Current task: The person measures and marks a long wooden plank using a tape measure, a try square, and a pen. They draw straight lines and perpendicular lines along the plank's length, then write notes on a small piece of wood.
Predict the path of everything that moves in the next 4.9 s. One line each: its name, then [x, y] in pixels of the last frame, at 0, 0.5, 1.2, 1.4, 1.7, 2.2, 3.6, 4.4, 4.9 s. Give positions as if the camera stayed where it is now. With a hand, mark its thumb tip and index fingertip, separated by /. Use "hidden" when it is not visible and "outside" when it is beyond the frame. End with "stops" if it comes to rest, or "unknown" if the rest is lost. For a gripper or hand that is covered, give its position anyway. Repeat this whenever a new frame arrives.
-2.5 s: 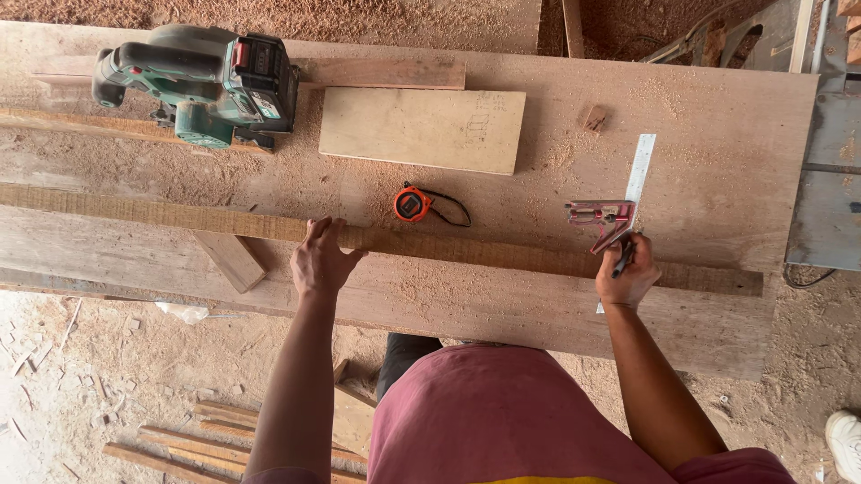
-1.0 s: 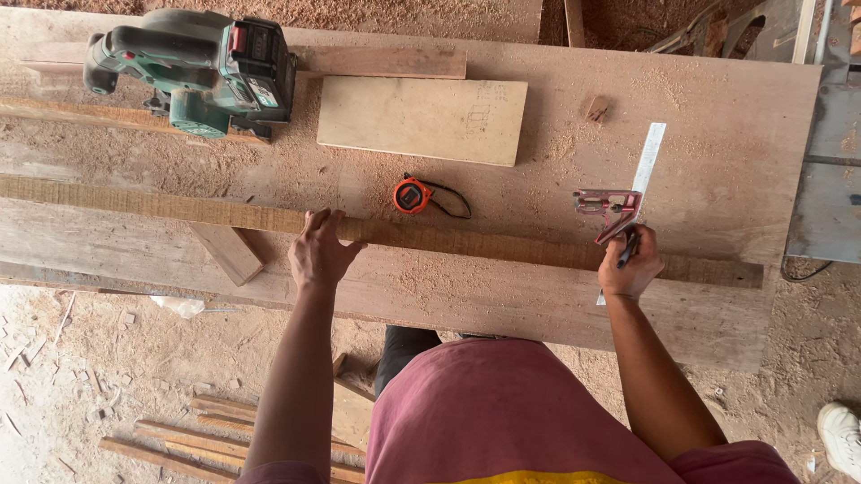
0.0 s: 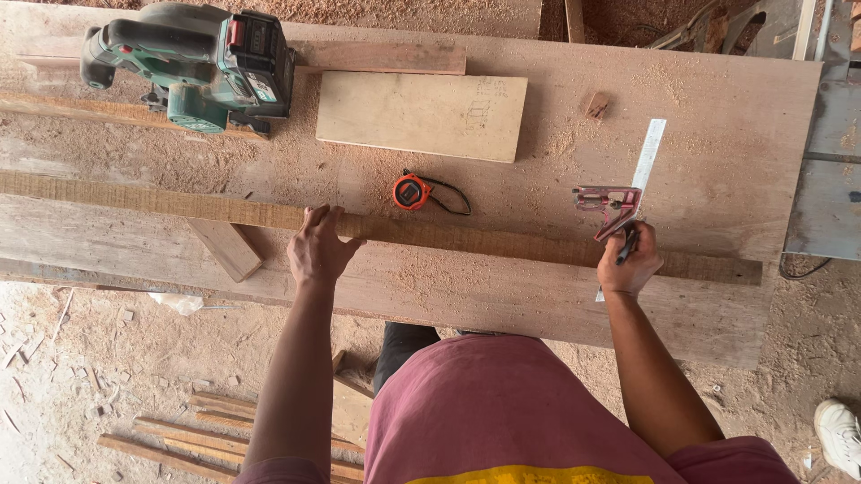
left hand: [362, 244]/[339, 212] [363, 244]/[327, 199] [361, 246]/[343, 211] stops

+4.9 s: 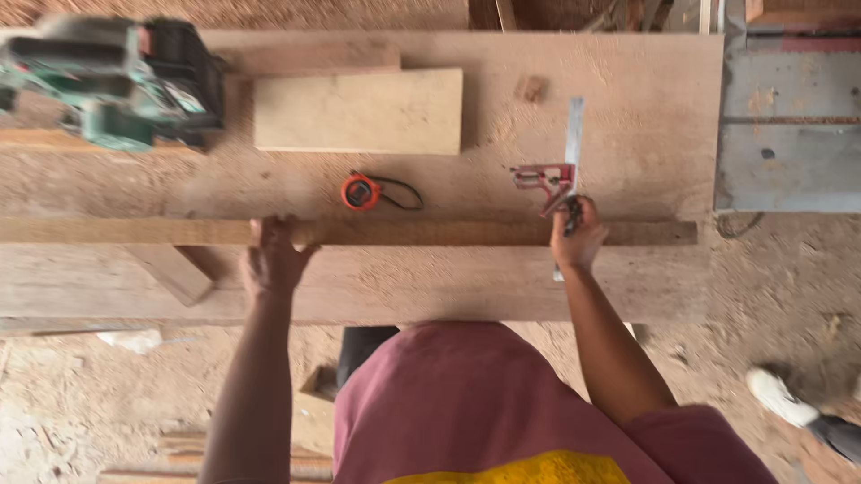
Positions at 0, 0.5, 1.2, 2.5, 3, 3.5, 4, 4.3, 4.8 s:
long wooden plank: [336, 233] [336, 233] [336, 233] [336, 233] [336, 233] [336, 233] [346, 227] [348, 232] [353, 272]
red try square with steel blade: [564, 180] [487, 257] [422, 325] [319, 269] [141, 249] [49, 185] [80, 201] [82, 208] [80, 232]
grey pen: [572, 216] [496, 298] [415, 371] [333, 322] [346, 297] [395, 291] [404, 250] [411, 250] [411, 296]
left hand: [319, 247]/[295, 220] [315, 244]/[291, 211] [310, 248]/[287, 209] [257, 269]/[247, 216] [117, 257]/[129, 264] [26, 183]/[42, 204] [74, 201]/[66, 211] [75, 213]/[62, 217] [71, 234]/[65, 243]
right hand: [561, 198]/[570, 194] [486, 277]/[492, 279] [409, 358]/[417, 351] [322, 307]/[323, 296] [333, 279]/[334, 269] [379, 282]/[396, 266] [394, 261]/[400, 230] [399, 261]/[403, 239] [400, 305]/[406, 281]

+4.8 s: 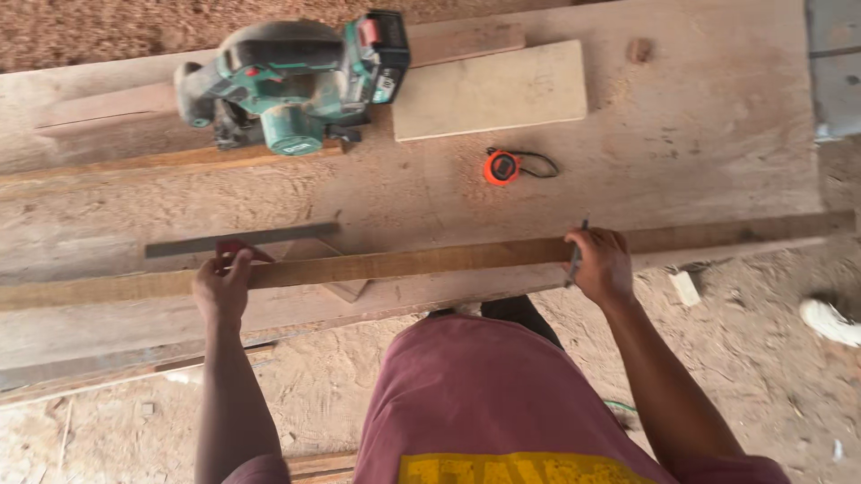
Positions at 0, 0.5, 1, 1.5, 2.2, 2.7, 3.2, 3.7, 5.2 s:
red try square with steel blade: [238, 246] [268, 235] [287, 218] stops
grey pen: [576, 254] [539, 217] [503, 164] [540, 319] [744, 292] [856, 307] [720, 268] [605, 263] [583, 270]
orange tape measure: [502, 168] [502, 168] [492, 168] [470, 313] [479, 324] [388, 351] [322, 329] [205, 292] [183, 282]
left hand: [251, 243]/[236, 256] [261, 228]/[270, 258] [299, 223]/[257, 222] [508, 337]/[492, 298] [502, 337]/[500, 308] [374, 353]/[370, 344] [313, 324]/[298, 321] [229, 291]/[209, 291] [212, 283]/[196, 283]
right hand: [562, 266]/[570, 240] [517, 220]/[533, 185] [476, 176]/[498, 151] [507, 320]/[521, 309] [716, 269]/[722, 272] [811, 297]/[839, 288] [696, 249]/[714, 249] [588, 250]/[602, 249] [564, 256]/[587, 248]

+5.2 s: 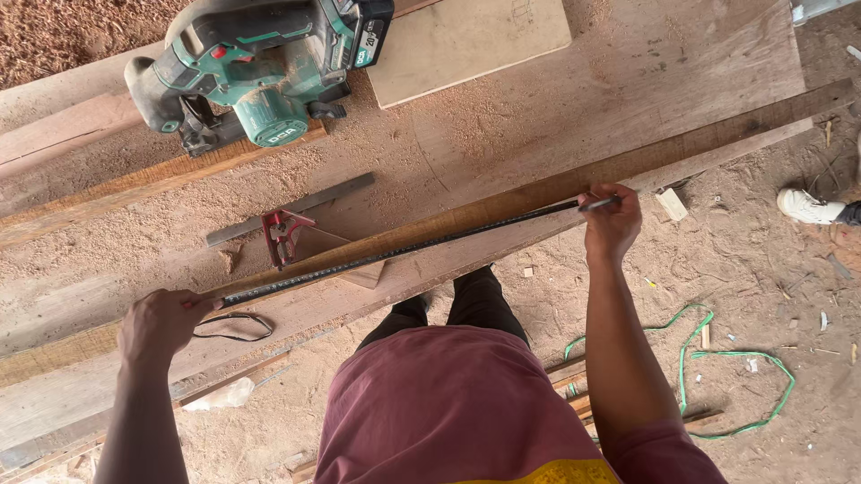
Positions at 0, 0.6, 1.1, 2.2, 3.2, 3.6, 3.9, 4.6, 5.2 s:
grey pen: [604, 202] [597, 193] [595, 193] [599, 189] [614, 211] [534, 210] [530, 219] [522, 213] [508, 194]
orange tape measure: [192, 308] [191, 305] [193, 304] [195, 306] [206, 306] [203, 306] [209, 299] [217, 299] [199, 308]
left hand: [223, 302]/[204, 305] [222, 298]/[204, 300] [218, 300]/[202, 304] [221, 305]/[206, 306] [226, 303]/[210, 316] [226, 302]/[206, 320] [235, 291]/[206, 298] [240, 291]/[206, 301] [225, 296]/[202, 305]
right hand: [581, 192]/[604, 179] [582, 183]/[598, 174] [582, 172]/[591, 165] [579, 179]/[593, 177] [600, 177]/[587, 187] [512, 209]/[523, 184] [507, 219]/[515, 193] [503, 214]/[504, 191] [495, 194]/[489, 177]

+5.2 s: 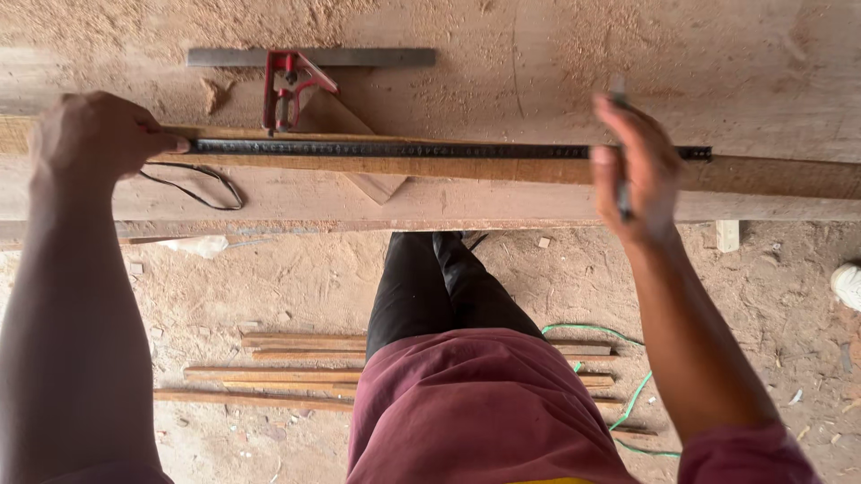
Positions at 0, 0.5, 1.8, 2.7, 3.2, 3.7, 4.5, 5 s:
grey pen: [620, 155] [554, 178] [542, 209] [556, 197] [563, 195] [608, 151] [559, 200] [553, 197]
left hand: [193, 142]/[162, 142] [224, 139]/[182, 145] [227, 143]/[180, 146] [220, 133]/[178, 135] [194, 140]/[162, 140] [189, 137]/[153, 134] [206, 138]/[166, 142] [191, 148]/[150, 149]
right hand: [603, 147]/[603, 119] [524, 172]/[539, 153] [520, 194]/[520, 173] [531, 180]/[542, 169] [535, 181]/[539, 157] [568, 117]/[549, 134] [523, 184]/[527, 173] [510, 190]/[520, 173]

